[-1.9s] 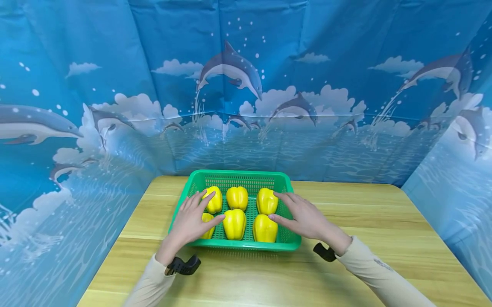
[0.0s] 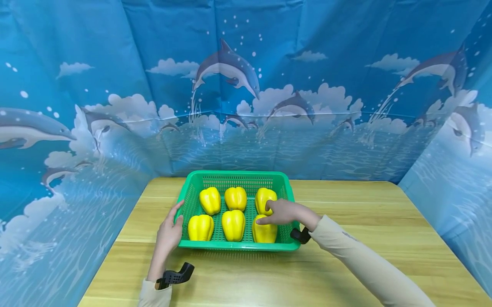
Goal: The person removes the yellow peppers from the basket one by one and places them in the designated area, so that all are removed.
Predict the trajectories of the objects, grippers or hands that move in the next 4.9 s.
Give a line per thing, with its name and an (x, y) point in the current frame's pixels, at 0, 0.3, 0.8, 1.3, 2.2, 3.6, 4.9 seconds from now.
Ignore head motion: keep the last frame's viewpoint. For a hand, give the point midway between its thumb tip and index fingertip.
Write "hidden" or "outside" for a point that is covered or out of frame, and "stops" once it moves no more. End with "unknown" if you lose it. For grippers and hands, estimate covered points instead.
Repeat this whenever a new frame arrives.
yellow bell pepper: (264, 229) (264, 229) (265, 230) (265, 229) (263, 228) (262, 222) (268, 198)
right hand: (269, 217) (271, 224) (268, 227) (268, 228) (266, 223) (266, 216) (273, 188)

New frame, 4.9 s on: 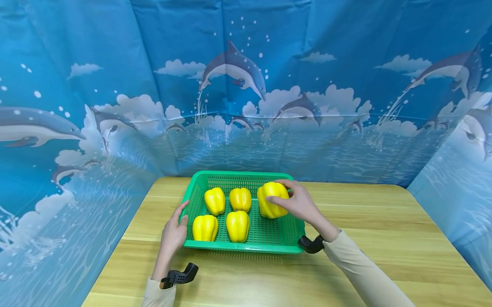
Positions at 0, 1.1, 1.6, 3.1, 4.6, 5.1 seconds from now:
yellow bell pepper: (273, 200) (298, 188) (315, 185) (320, 199) (317, 205) (316, 204)
right hand: (278, 190) (308, 180) (325, 177) (331, 190) (328, 195) (326, 195)

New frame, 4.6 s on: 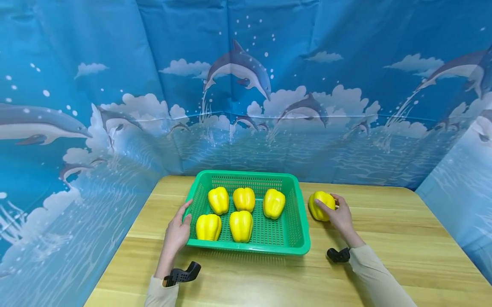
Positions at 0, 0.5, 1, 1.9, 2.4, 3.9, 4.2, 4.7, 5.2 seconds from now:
right hand: (333, 197) (331, 197) (332, 197) (336, 196) (341, 184) (280, 187) (279, 188) (278, 193) (278, 194)

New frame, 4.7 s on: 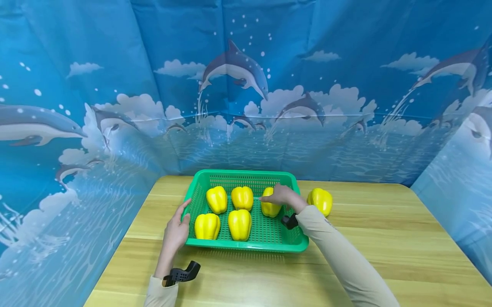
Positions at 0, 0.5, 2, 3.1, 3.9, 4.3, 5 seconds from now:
yellow bell pepper: (271, 202) (270, 202) (267, 200) (270, 191) (289, 182) (301, 179) (330, 179)
right hand: (276, 192) (276, 193) (275, 191) (278, 184) (298, 175) (310, 171) (340, 171)

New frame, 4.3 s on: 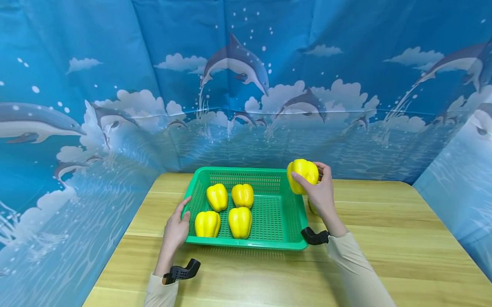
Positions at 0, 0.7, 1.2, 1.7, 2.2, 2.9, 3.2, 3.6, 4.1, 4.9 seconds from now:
yellow bell pepper: (303, 177) (332, 177) (352, 184) (356, 192) (351, 199) (346, 203) stops
right hand: (311, 168) (342, 168) (362, 174) (366, 184) (362, 193) (359, 196) (357, 195) (357, 196) (358, 196) (357, 185)

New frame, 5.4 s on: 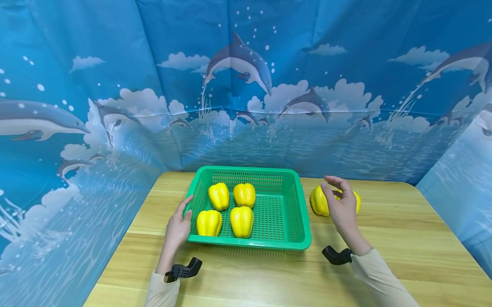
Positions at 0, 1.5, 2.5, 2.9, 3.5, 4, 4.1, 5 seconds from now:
right hand: (332, 181) (262, 200) (251, 212) stops

